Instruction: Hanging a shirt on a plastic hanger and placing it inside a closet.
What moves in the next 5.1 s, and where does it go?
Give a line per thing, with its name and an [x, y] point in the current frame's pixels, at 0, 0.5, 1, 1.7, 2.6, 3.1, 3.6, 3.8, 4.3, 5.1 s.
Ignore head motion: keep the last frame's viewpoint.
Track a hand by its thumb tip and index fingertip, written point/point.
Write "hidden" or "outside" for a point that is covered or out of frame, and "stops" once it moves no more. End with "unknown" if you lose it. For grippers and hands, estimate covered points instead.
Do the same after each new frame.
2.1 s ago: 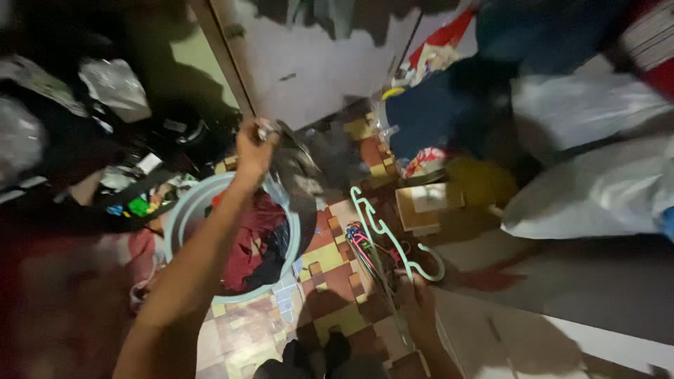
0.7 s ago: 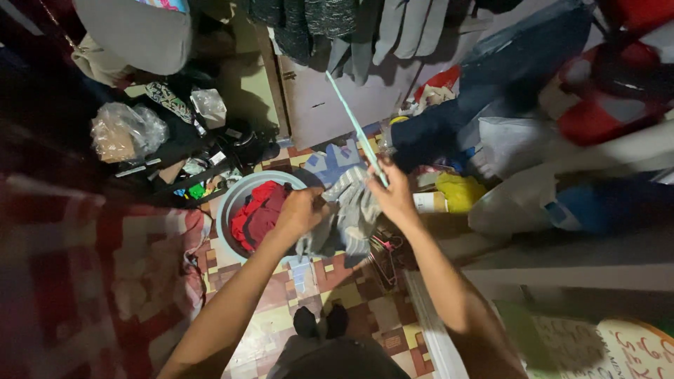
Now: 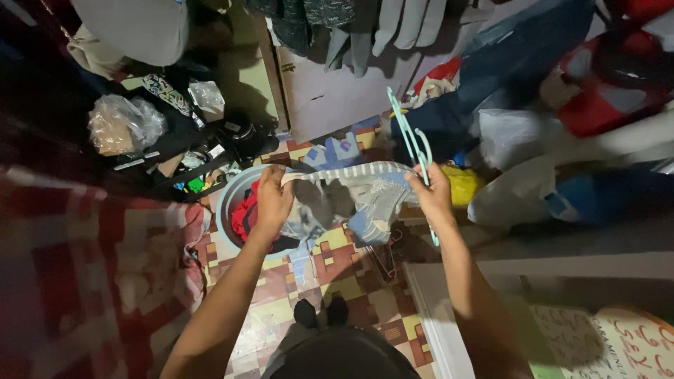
mint green plastic hanger: [418, 161] [398, 197] [332, 197] [312, 214] [258, 271] [334, 221] [397, 212] [395, 205] [367, 200] [423, 185]
gray patterned shirt with blue trim: [345, 198] [325, 224] [320, 231] [326, 241] [315, 250] [316, 260] [333, 244] [329, 237] [337, 246] [366, 238]
left hand: [289, 178]/[288, 172] [320, 192]/[326, 193] [325, 205]/[332, 211] [312, 233]/[311, 219] [323, 234]/[323, 223] [311, 238]/[312, 230] [259, 257]/[268, 256] [234, 262]/[237, 261] [276, 282]/[267, 276] [323, 210]/[323, 206]
right hand: [407, 175]/[414, 172] [382, 198]/[385, 196] [335, 219]/[336, 205] [315, 240]/[314, 231] [269, 301]/[266, 289] [330, 235]/[326, 221] [391, 211]/[390, 204] [389, 204]/[387, 198] [371, 207]/[371, 195] [419, 203]/[413, 196]

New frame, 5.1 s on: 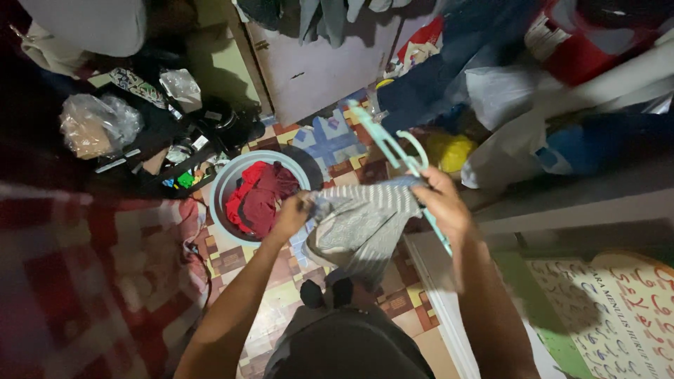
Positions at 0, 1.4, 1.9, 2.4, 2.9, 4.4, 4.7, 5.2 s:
mint green plastic hanger: [411, 168] [321, 195] [287, 215] [250, 274] [359, 192] [348, 207] [347, 207] [367, 191]
gray patterned shirt with blue trim: [358, 226] [315, 215] [327, 225] [291, 254] [314, 246] [329, 230] [329, 229] [320, 228]
left hand: [312, 201]/[313, 197] [316, 227]/[321, 224] [322, 211]/[328, 208] [313, 214]/[323, 211] [284, 231]/[299, 226] [326, 220]/[326, 215] [331, 208]/[329, 203] [317, 187]/[322, 190]
right hand: [408, 188]/[401, 180] [314, 205]/[314, 196] [297, 250]/[297, 234] [284, 317]/[271, 285] [350, 202]/[351, 201] [337, 199]/[343, 194] [337, 202]/[340, 202] [351, 198]/[355, 183]

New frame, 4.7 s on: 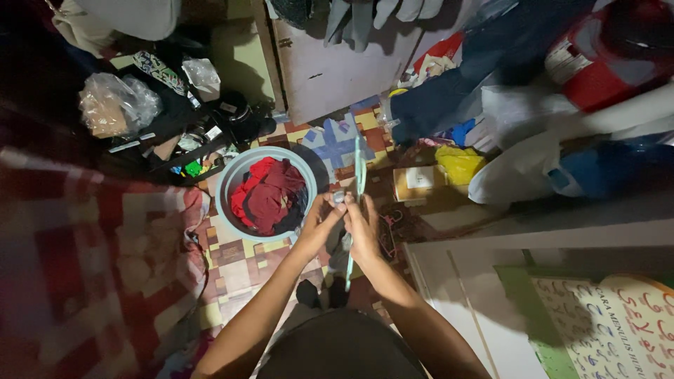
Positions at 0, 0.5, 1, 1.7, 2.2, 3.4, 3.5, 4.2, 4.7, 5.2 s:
mint green plastic hanger: [356, 206] [379, 192] [349, 173] [367, 167] [412, 177] [355, 235] [351, 234] [329, 195] [331, 198] [340, 202]
gray patterned shirt with blue trim: [337, 226] [327, 225] [322, 213] [346, 213] [341, 207] [296, 212] [300, 211] [292, 174] [290, 181] [301, 209]
left hand: [341, 206]/[339, 201] [328, 184]/[333, 188] [333, 175]/[342, 180] [326, 208]/[317, 195] [295, 172]/[291, 169] [303, 160]/[300, 159] [308, 163]/[305, 161] [330, 173]/[331, 167] [340, 191]/[346, 180] [341, 185]/[343, 174]
right hand: [347, 200]/[349, 201] [362, 197]/[367, 183] [346, 193]/[347, 186] [360, 183]/[361, 181] [400, 183]/[403, 185] [376, 259]/[368, 251] [367, 254]/[360, 245] [341, 205]/[333, 204] [357, 201]/[348, 201] [382, 214]/[375, 212]

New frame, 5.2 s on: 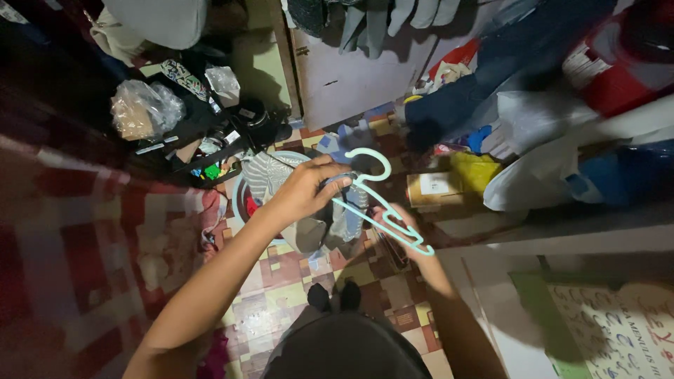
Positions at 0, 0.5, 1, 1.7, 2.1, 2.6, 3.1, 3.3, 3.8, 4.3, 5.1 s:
mint green plastic hanger: [345, 200] [336, 198] [330, 188] [343, 197] [350, 204] [335, 196] [328, 205] [329, 209] [329, 211] [332, 214] [329, 217]
gray patterned shirt with blue trim: [307, 205] [320, 211] [333, 195] [344, 210] [350, 222] [351, 209] [336, 224] [335, 231] [333, 234] [338, 234] [335, 242]
left hand: [347, 183]/[349, 173] [335, 188]/[337, 178] [331, 179]/[331, 170] [338, 175]/[330, 170] [347, 190]/[343, 190] [329, 180]/[330, 177] [322, 199]/[320, 185] [327, 209]/[315, 193] [320, 208]/[310, 194] [317, 224]/[315, 203] [339, 233]/[334, 220]
right hand: [389, 217]/[382, 215] [406, 211]/[402, 202] [422, 181]/[424, 180] [370, 194]/[376, 182] [360, 196]/[367, 180] [338, 231]/[350, 208] [357, 215]/[352, 209] [354, 217]/[353, 202] [360, 217]/[356, 214] [367, 217]/[364, 216] [350, 230]/[347, 228]

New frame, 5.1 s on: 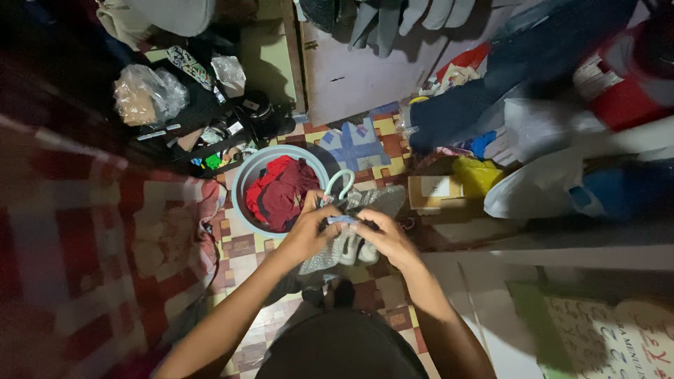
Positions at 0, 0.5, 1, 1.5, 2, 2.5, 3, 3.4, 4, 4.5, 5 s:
mint green plastic hanger: [335, 215] [336, 214] [340, 212] [341, 213] [342, 213] [346, 214] [348, 215] [348, 213] [350, 216] [345, 208] [334, 194]
gray patterned shirt with blue trim: [339, 240] [333, 238] [333, 238] [334, 243] [337, 246] [335, 253] [337, 255] [342, 246] [341, 245] [334, 245] [333, 223]
left hand: [344, 231]/[340, 218] [336, 216]/[335, 205] [340, 214]/[340, 213] [346, 212]/[344, 216] [348, 211]/[348, 214] [348, 216]/[350, 216] [348, 219]/[352, 219] [349, 216]/[353, 220] [347, 218]/[351, 219] [348, 206]/[351, 204] [327, 183]/[332, 182]
right hand: [355, 228]/[352, 225] [373, 222]/[376, 210] [364, 219]/[369, 201] [361, 218]/[368, 202] [365, 216]/[368, 201] [354, 223]/[362, 206] [353, 224]/[362, 207] [356, 223]/[366, 212] [362, 219]/[366, 214] [368, 221]/[369, 214] [366, 231]/[364, 231]

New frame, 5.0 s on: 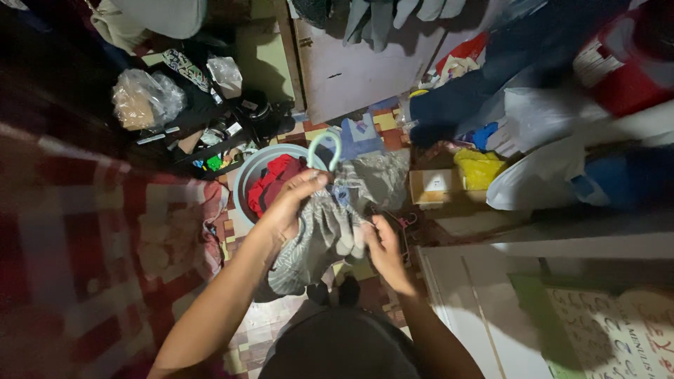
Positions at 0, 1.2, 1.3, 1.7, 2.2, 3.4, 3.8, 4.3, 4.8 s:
mint green plastic hanger: [331, 192] [324, 188] [316, 189] [323, 229] [324, 234] [302, 208] [304, 235] [317, 246] [340, 237]
gray patterned shirt with blue trim: [332, 221] [329, 221] [324, 221] [324, 268] [326, 270] [327, 242] [325, 267] [328, 274] [335, 254]
left hand: [323, 181]/[329, 180] [308, 193]/[320, 179] [301, 190]/[312, 177] [317, 228]/[324, 226] [322, 237]/[323, 225] [307, 188]/[308, 190] [314, 218]/[314, 218] [325, 238]/[312, 243] [346, 262]/[350, 267]
right hand: [365, 228]/[364, 228] [359, 254]/[359, 241] [369, 258]/[369, 252] [371, 280]/[371, 281] [369, 278]/[368, 281] [364, 295]/[369, 293] [360, 295]/[366, 294] [355, 282]/[359, 284] [349, 284]/[350, 282]

